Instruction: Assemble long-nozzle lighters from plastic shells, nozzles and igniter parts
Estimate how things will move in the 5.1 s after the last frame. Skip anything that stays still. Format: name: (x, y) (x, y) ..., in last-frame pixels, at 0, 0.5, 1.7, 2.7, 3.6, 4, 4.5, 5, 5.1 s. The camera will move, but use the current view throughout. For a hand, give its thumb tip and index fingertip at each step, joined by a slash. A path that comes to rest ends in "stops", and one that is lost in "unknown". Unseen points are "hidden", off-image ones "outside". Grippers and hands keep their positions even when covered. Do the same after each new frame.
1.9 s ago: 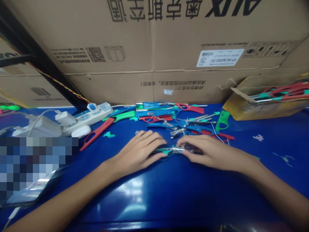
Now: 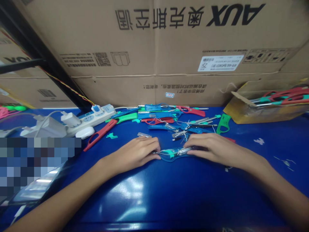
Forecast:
right hand: (189, 153)/(184, 151) (189, 153)/(184, 150) (187, 152)/(185, 151) (185, 155)/(186, 155) (185, 154)/(185, 155) (185, 155)/(186, 156) stops

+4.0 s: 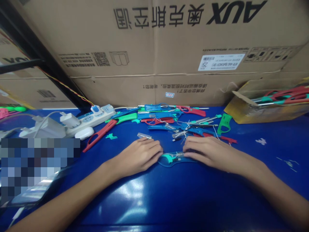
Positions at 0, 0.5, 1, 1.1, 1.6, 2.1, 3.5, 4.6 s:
left hand: (162, 155)/(160, 156) (162, 156)/(161, 157) (162, 156)/(161, 157) (162, 156)/(161, 157) (164, 157)/(161, 156) (163, 157)/(168, 156) stops

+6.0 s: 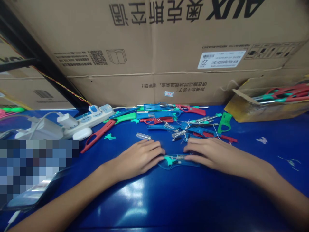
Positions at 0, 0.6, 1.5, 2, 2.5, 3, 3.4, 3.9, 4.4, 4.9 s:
blue plastic lighter shell half: (198, 131) (198, 131) (195, 129) (198, 127) (194, 125) (205, 116) (202, 121) (218, 132) (205, 139) (193, 136)
left hand: (164, 160)/(165, 157) (164, 160)/(164, 157) (164, 159)/(164, 158) (164, 159)/(165, 157) (164, 159)/(165, 157) (163, 158)/(163, 157) (162, 155)/(162, 154) (161, 154)/(161, 153) (166, 160)/(170, 144) (161, 151)/(164, 146)
right hand: (186, 159)/(185, 157) (187, 160)/(185, 156) (191, 145)/(189, 142) (197, 133)/(198, 129) (200, 129)/(198, 128) (202, 126)/(207, 128) (199, 135)/(205, 118) (202, 134)/(200, 130) (206, 130)/(211, 119) (199, 135)/(199, 121)

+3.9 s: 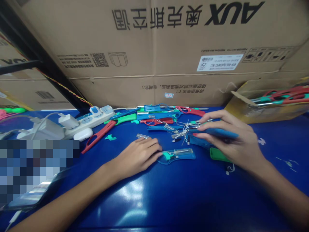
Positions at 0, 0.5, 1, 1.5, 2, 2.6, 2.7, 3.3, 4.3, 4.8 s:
blue plastic lighter shell half: (216, 133) (204, 140) (192, 137) (187, 135) (182, 146) (178, 152) (178, 153) (177, 151) (178, 152) (179, 154)
left hand: (161, 155)/(161, 154) (166, 160)/(169, 145) (161, 152)/(164, 146) (158, 145)/(163, 137) (159, 151)/(162, 144) (160, 159)/(161, 152) (162, 165)/(161, 153) (163, 168)/(160, 151) (164, 166)/(161, 151) (165, 166)/(162, 152)
right hand: (201, 135)/(199, 131) (205, 131)/(210, 121) (198, 136)/(198, 122) (195, 141)/(196, 126) (190, 152)/(186, 141) (188, 158)/(184, 148) (187, 159)/(183, 149) (187, 158)/(182, 147) (188, 158)/(182, 149) (190, 158)/(185, 151)

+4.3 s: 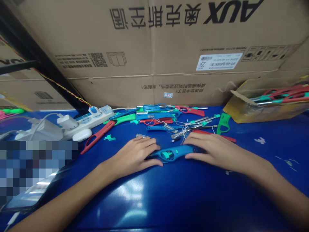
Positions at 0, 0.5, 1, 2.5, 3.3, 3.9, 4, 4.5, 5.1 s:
left hand: (163, 166)/(160, 151) (164, 166)/(162, 153) (164, 166)/(162, 152) (160, 156)/(159, 148) (158, 159)/(155, 151) (158, 158)/(157, 152) (158, 158)/(157, 152) (156, 156)/(158, 150) (159, 159)/(157, 155)
right hand: (188, 158)/(182, 149) (190, 158)/(185, 150) (189, 156)/(184, 149) (189, 153)/(180, 143) (184, 155)/(176, 145) (184, 155)/(175, 145) (183, 155)/(175, 145) (182, 155)/(174, 144) (181, 155)/(174, 148)

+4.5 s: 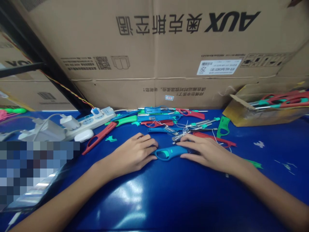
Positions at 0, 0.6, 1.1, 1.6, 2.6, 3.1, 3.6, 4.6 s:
blue lighter body with metal nozzle and igniter: (170, 154) (171, 156) (172, 155) (169, 147) (177, 134) (182, 131) (174, 144) (175, 144)
blue plastic lighter shell half: (174, 151) (174, 154) (175, 153) (174, 147) (184, 135) (190, 132) (181, 145) (181, 144)
left hand: (157, 158)/(158, 152) (160, 161)/(158, 157) (161, 161)/(162, 156) (157, 150)/(156, 143) (150, 137)/(151, 129) (144, 132)/(143, 128) (159, 150)/(160, 137) (164, 152)/(165, 145)
right hand: (183, 157)/(175, 146) (182, 157)/(175, 150) (183, 156)/(175, 147) (184, 153)/(180, 145) (194, 141)/(190, 137) (199, 138)/(196, 135) (190, 151)/(184, 145) (190, 144)/(184, 138)

